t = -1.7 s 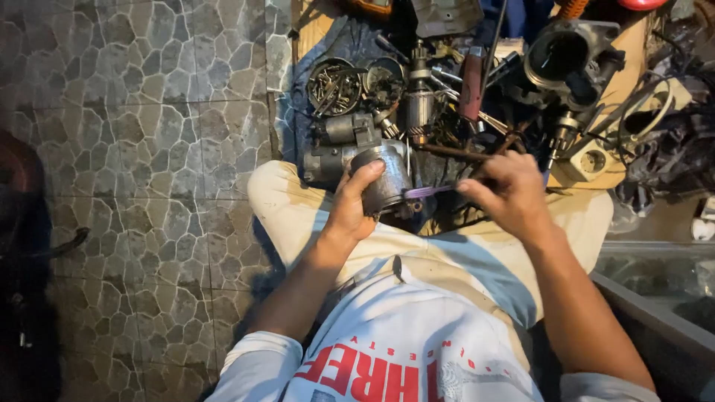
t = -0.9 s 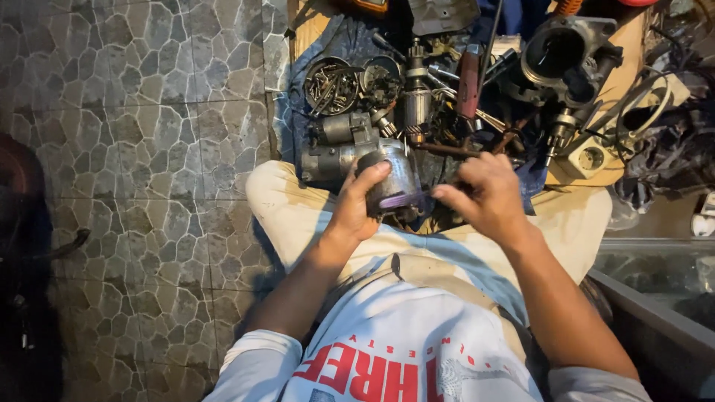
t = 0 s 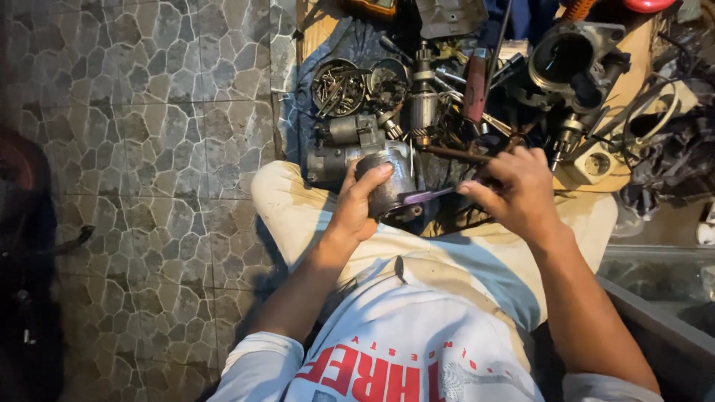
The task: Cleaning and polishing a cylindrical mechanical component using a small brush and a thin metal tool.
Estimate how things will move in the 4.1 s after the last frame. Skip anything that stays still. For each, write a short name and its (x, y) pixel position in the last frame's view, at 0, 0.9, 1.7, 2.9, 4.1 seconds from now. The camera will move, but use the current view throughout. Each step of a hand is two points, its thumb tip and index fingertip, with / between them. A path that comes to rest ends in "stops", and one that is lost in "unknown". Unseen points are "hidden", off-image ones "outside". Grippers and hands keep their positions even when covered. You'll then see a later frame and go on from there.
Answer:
purple toothbrush: (454, 190) (432, 196) (453, 190) (442, 191) (451, 187)
right hand: (457, 191)/(488, 185) (432, 196)/(461, 195) (453, 191)/(482, 190) (445, 190)/(467, 187) (455, 189)/(481, 186)

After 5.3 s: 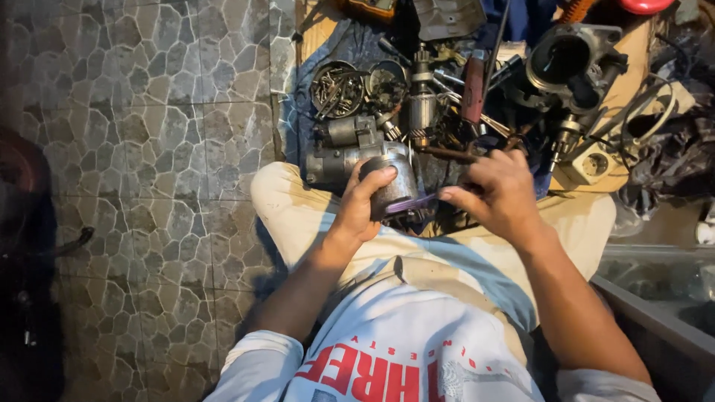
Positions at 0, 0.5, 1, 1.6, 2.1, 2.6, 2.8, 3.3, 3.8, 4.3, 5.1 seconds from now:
purple toothbrush: (437, 197) (439, 193) (451, 190) (473, 184) (458, 198) (439, 202) (449, 198) (442, 198) (455, 195) (432, 198) (449, 197)
left hand: (399, 168)/(384, 166) (388, 166)/(379, 172) (377, 168)/(381, 168) (378, 169)/(388, 163) (386, 166)/(382, 169) stops
right hand: (437, 198)/(472, 191) (442, 193)/(467, 187) (455, 191)/(479, 191) (476, 186)/(491, 193) (458, 196)/(477, 200) (442, 201)/(466, 196) (452, 199)/(475, 194) (445, 199)/(470, 195) (459, 196)/(487, 191) (434, 195)/(469, 191) (453, 198)/(480, 189)

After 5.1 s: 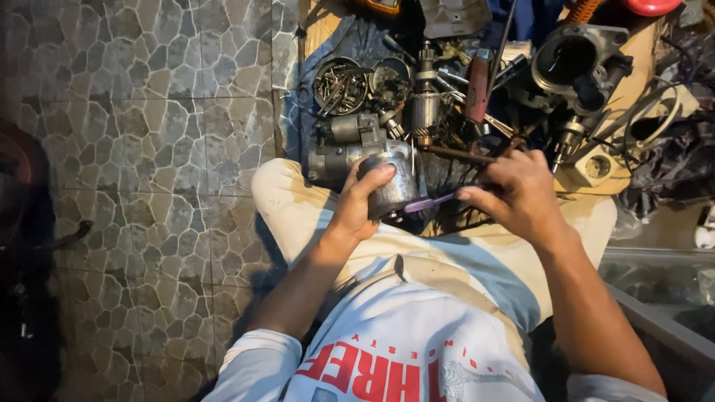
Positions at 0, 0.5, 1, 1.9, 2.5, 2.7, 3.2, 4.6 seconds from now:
purple toothbrush: (455, 197) (441, 198) (456, 193) (470, 193) (456, 182) (463, 185) (448, 168) (445, 207)
left hand: (396, 168)/(381, 163) (398, 167)/(384, 162) (393, 166)/(379, 157) (381, 173)/(383, 154) (405, 176)/(381, 145) (396, 173)/(372, 142) (402, 178)/(379, 146) (401, 174)/(395, 159)
right hand: (458, 198)/(486, 189) (445, 198)/(475, 195) (462, 194)/(489, 189) (474, 192)/(485, 210) (421, 215)/(430, 201) (434, 210)/(438, 202) (426, 216)/(429, 202) (456, 207)/(459, 204)

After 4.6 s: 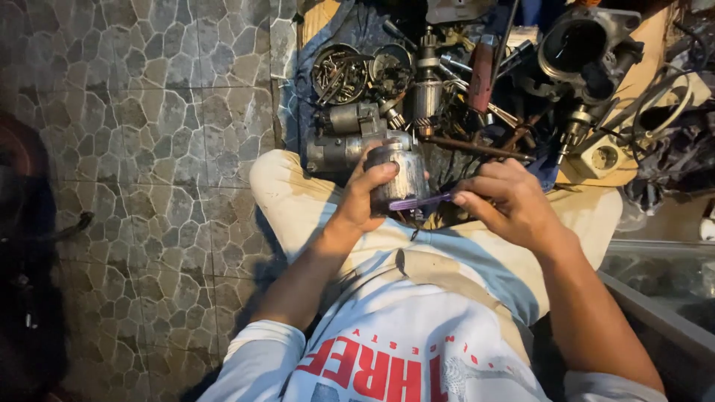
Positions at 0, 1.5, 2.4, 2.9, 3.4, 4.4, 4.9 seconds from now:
cylindrical metal motor housing: (398, 179) (380, 172) (390, 173) (392, 178) (388, 176) (396, 181) (397, 181)
purple toothbrush: (446, 198) (465, 194) (459, 194) (449, 200) (438, 197) (458, 199) (466, 190)
left hand: (401, 165)/(395, 149) (360, 163)/(396, 148) (381, 164)/(399, 145) (390, 166)/(395, 143) (375, 165)/(403, 150) (388, 161)/(386, 141) (384, 165)/(387, 142)
right hand: (457, 198)/(460, 195) (474, 197)/(480, 204) (472, 197)/(477, 198) (461, 203)/(466, 206) (447, 196)/(450, 202) (467, 198)/(473, 195) (476, 194)/(483, 184)

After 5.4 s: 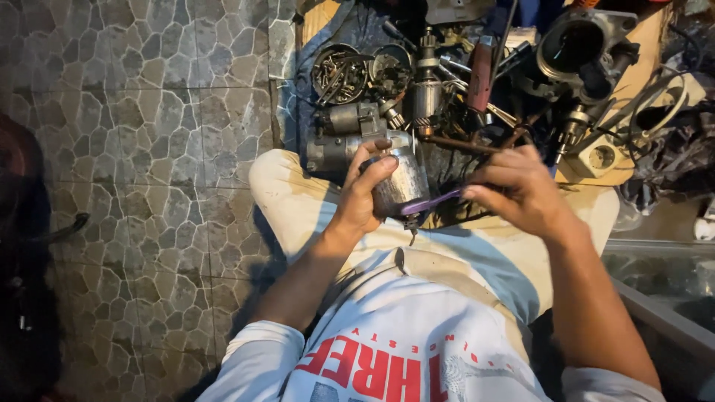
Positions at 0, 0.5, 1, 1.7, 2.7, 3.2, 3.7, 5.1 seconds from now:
cylindrical metal motor housing: (398, 183) (390, 175) (391, 175) (391, 173) (388, 170) (390, 176) (395, 186) (400, 188)
purple toothbrush: (455, 194) (484, 171) (452, 166) (475, 153) (481, 142) (449, 148) (431, 188) (451, 206)
left hand: (402, 160)/(397, 139) (388, 147)/(379, 139) (392, 151)/(370, 142) (397, 162)/(362, 143) (415, 168)/(363, 149) (385, 149)/(375, 156) (393, 153)/(381, 162) (392, 170)/(394, 145)
right hand: (464, 195)/(470, 187) (465, 207)/(462, 190) (420, 219)/(429, 193) (439, 203)/(446, 191) (433, 191)/(438, 185) (416, 205)/(422, 186) (422, 206)/(425, 193) (464, 210)/(461, 209)

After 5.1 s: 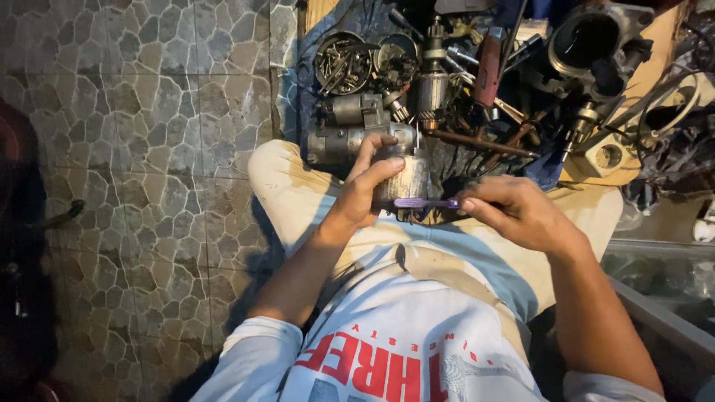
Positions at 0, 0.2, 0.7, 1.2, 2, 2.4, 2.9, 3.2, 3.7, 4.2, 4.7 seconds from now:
cylindrical metal motor housing: (402, 184) (397, 175) (402, 180) (400, 179) (399, 176) (399, 168) (391, 161) (400, 165) (388, 157) (389, 159) (382, 154)
purple toothbrush: (454, 203) (460, 203) (460, 199) (450, 198) (434, 186) (432, 181) (418, 180) (411, 175) (425, 183) (414, 171) (422, 185)
left hand: (394, 166)/(397, 140) (392, 162)/(389, 136) (404, 157)/(395, 139) (403, 171)/(396, 147) (374, 189)/(389, 136) (371, 168)/(404, 130) (379, 161)/(391, 122) (389, 170)/(397, 129) (373, 154)/(381, 121) (371, 154)/(388, 137) (376, 158)/(380, 110)
right hand: (467, 207)/(463, 206) (476, 205)/(473, 203) (474, 203)/(472, 204) (465, 202)/(460, 205) (451, 208)/(437, 187) (445, 207)/(434, 183) (443, 215)/(426, 185) (435, 209)/(422, 176) (448, 217)/(433, 188) (435, 203)/(418, 173) (448, 220)/(432, 193)

